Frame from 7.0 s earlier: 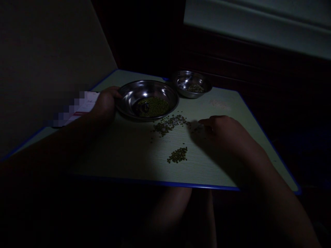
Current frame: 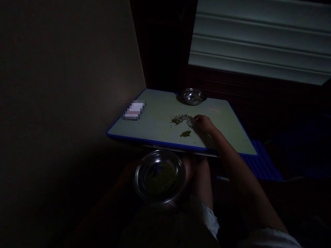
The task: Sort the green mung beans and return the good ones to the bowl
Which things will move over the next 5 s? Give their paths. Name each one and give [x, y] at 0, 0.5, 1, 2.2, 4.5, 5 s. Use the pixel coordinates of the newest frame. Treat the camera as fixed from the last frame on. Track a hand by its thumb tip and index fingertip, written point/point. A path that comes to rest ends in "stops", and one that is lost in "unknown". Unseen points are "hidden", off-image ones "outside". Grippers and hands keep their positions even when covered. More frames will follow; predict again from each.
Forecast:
large steel bowl of mung beans: hidden [177, 161] [180, 159] [180, 161] [166, 101] [166, 102]
small clear plastic scoop: hidden [180, 131] [174, 137] [177, 137] [190, 112] [188, 114]

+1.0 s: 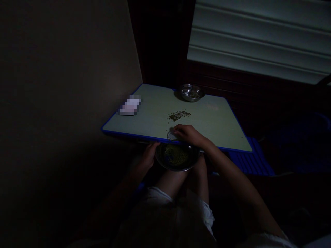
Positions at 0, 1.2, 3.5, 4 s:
large steel bowl of mung beans: [177, 156] [177, 157] [163, 97] [163, 98]
small clear plastic scoop: [171, 133] [174, 133] [188, 108] [186, 110]
left hand: [161, 142]/[161, 143] [162, 143]/[162, 144] [149, 95]/[150, 96] [149, 95]/[152, 97]
right hand: [172, 135]/[171, 130] [178, 134]/[177, 129] [192, 108]/[192, 105] [194, 113]/[189, 107]

